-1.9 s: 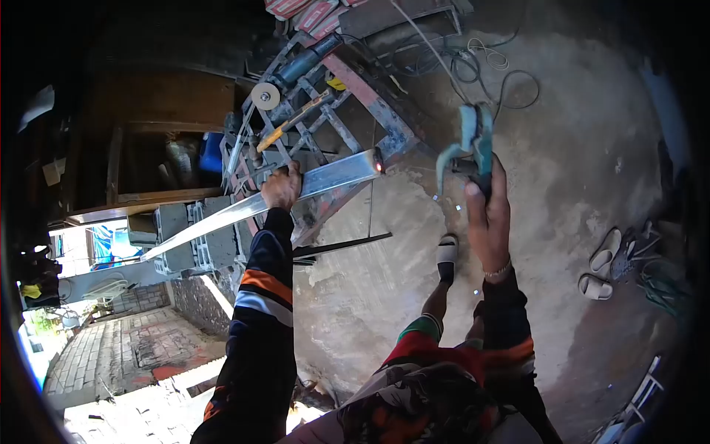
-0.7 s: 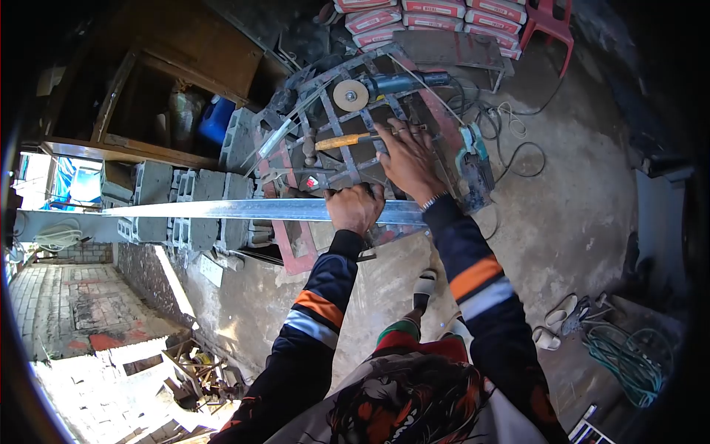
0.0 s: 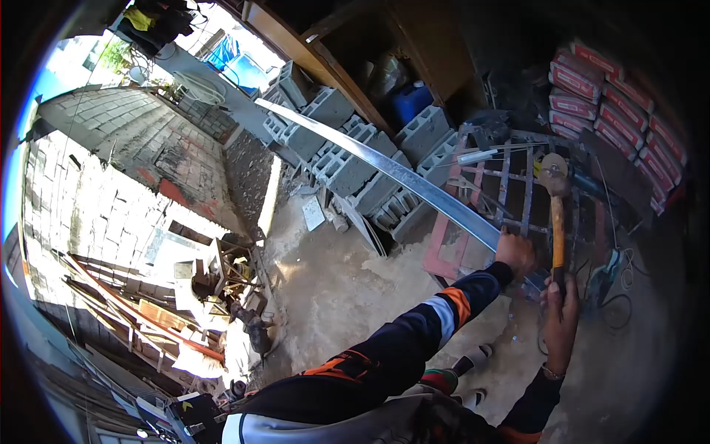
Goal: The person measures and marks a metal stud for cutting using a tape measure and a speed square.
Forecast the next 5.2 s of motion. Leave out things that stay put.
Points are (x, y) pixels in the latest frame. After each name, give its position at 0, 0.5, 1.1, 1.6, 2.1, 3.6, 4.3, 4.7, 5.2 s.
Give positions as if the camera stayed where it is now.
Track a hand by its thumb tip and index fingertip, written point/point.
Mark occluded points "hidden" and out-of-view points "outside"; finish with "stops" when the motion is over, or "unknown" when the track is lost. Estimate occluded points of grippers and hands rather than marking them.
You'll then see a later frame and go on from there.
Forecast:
ball-peen hammer with yellow handle: (557, 228) (548, 377) (537, 353) (534, 348) (539, 364) (517, 363) (517, 363) (514, 360) (526, 360)
long galvanized metal tube with welded end: (405, 178) (471, 229) (477, 235) (471, 232) (465, 241) stops
left hand: (535, 254)/(521, 255) (530, 248)/(510, 242) (528, 245)/(507, 239) (519, 242)/(502, 239) (512, 254)/(498, 250) (514, 255)/(494, 248) (514, 253)/(495, 243) (511, 254)/(493, 244) (517, 256)/(499, 246)
right hand: (556, 282)/(562, 265) (545, 394)/(531, 397) (546, 376)/(532, 380) (549, 373)/(535, 376) (548, 382)/(536, 387) (528, 382)/(515, 388) (525, 383)/(512, 383) (521, 380)/(509, 383) (532, 376)/(518, 384)

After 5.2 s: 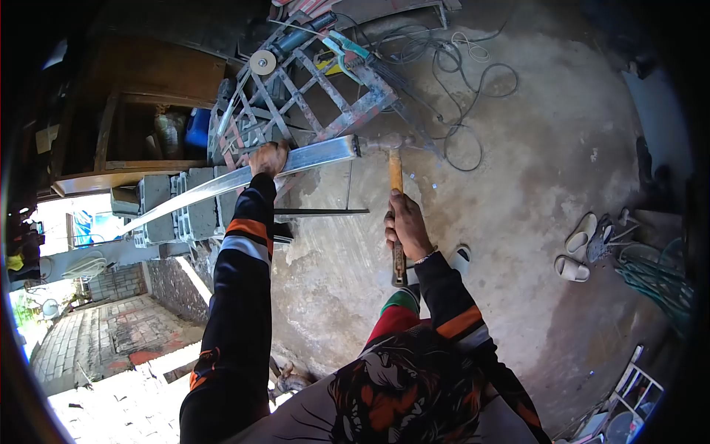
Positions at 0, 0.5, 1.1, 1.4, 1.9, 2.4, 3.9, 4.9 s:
ball-peen hammer with yellow handle: (396, 186) (407, 197) (497, 276) (490, 269) (445, 214) (389, 188) (385, 156) (394, 186)
long galvanized metal tube with welded end: (238, 178) (238, 178) (221, 187) (226, 177) (229, 175) (225, 177) (206, 182) (222, 175)
left hand: (284, 139)/(276, 148) (287, 144)/(281, 147) (284, 183)/(288, 161) (279, 179)/(285, 157) (292, 172)/(283, 159) (293, 173)/(281, 163) (284, 168)/(284, 160) (288, 164)/(278, 136)
right hand: (391, 190)/(389, 209) (405, 202)/(404, 220) (494, 282)/(484, 293) (488, 277)/(477, 287) (443, 223)/(436, 241) (373, 194)/(366, 211) (378, 164)/(375, 178) (388, 191)/(377, 206)

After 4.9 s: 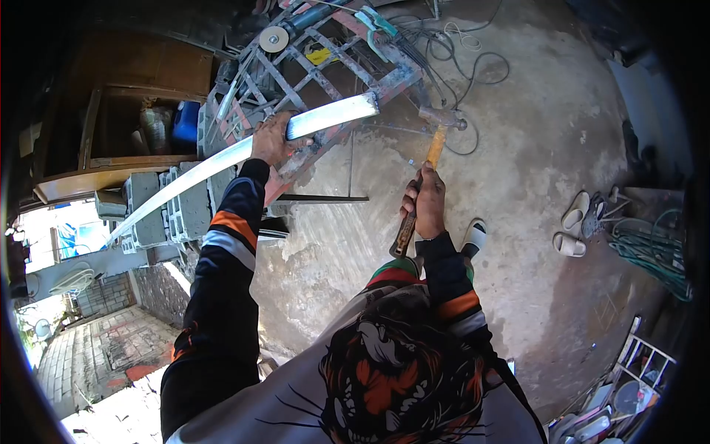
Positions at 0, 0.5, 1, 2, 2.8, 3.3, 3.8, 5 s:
ball-peen hammer with yellow handle: (433, 158) (411, 143) (406, 124) (464, 180) (415, 133) (470, 209) (501, 214) (462, 174)
long galvanized metal tube with welded end: (233, 155) (209, 163) (227, 146) (225, 153) (238, 140) (221, 150) (215, 167) (239, 160)
left hand: (309, 142)/(296, 113) (298, 141)/(300, 116) (291, 137)/(287, 134) (299, 145)/(299, 129) (292, 136)/(299, 137) (293, 138)/(289, 126) (290, 152)/(289, 129) (301, 152)/(295, 135)
right hand: (428, 162)/(416, 179) (405, 152)/(399, 167) (402, 139)/(415, 144) (457, 190)/(453, 208) (412, 154)/(421, 159) (469, 218)/(464, 232) (500, 222)/(498, 239) (466, 186)/(465, 202)

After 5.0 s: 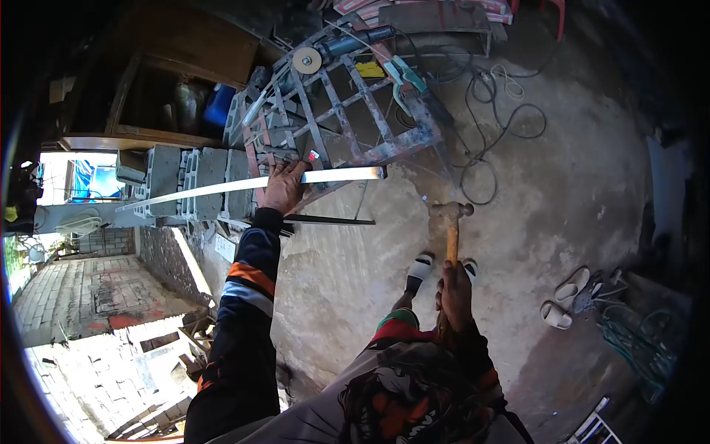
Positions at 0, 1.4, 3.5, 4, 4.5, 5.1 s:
ball-peen hammer with yellow handle: (451, 246) (285, 110) (302, 112) stops
long galvanized metal tube with welded end: (250, 183) (243, 181) hidden (441, 243) (397, 312) (418, 378)
right hand: (448, 263)/(444, 276) (296, 115)/(306, 103) unknown

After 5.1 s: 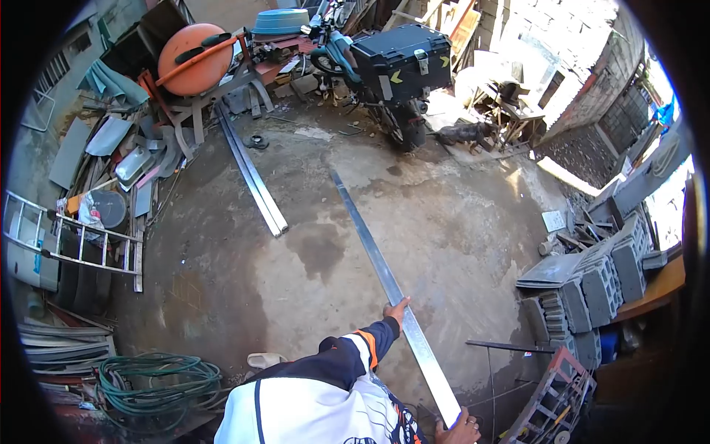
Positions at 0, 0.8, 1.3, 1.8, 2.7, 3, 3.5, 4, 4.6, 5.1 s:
long galvanized metal tube with welded end: (397, 302) (326, 253) (297, 213) (259, 179) (247, 162) (252, 169) (255, 187) (255, 187) hidden hidden
left hand: (407, 296)/(403, 302) (342, 253)/(342, 257) (326, 233)/(322, 240) (273, 185)/(269, 195) (239, 208)/(240, 209) (240, 202)/(240, 204) (243, 211)/(243, 213) (228, 195)/(228, 199) (301, 202)/(301, 202) (543, 345)/(597, 368)
right hand: (440, 420)/(464, 408) (434, 366)/(437, 358) (384, 311)/(393, 309) (299, 253)/(312, 248) (250, 190)/(257, 183) (254, 196)/(260, 189) (259, 205)/(265, 204) (290, 258)/(291, 261) (288, 343)/(287, 344) (273, 330)/(272, 329)

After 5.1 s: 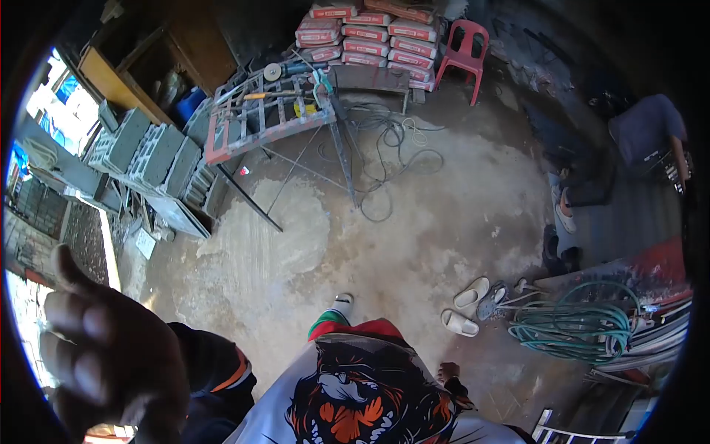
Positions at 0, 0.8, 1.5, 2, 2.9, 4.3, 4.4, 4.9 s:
long galvanized metal tube: hidden hidden hidden hidden hidden (561, 130) (563, 124) (563, 92)
left hand: (154, 431)/(79, 372) outside outside (520, 3)/(517, 1) (545, 85)/(544, 87) (548, 97)/(546, 97) (552, 98)/(549, 98) (545, 71)/(536, 70)
right hand: (437, 366)/(437, 368) (496, 239)/(490, 242) (502, 164)/(502, 167) (527, 112)/(527, 115) (546, 119)/(545, 121) (539, 112)/(544, 120) (541, 101)/(543, 110) (552, 100)/(549, 102)

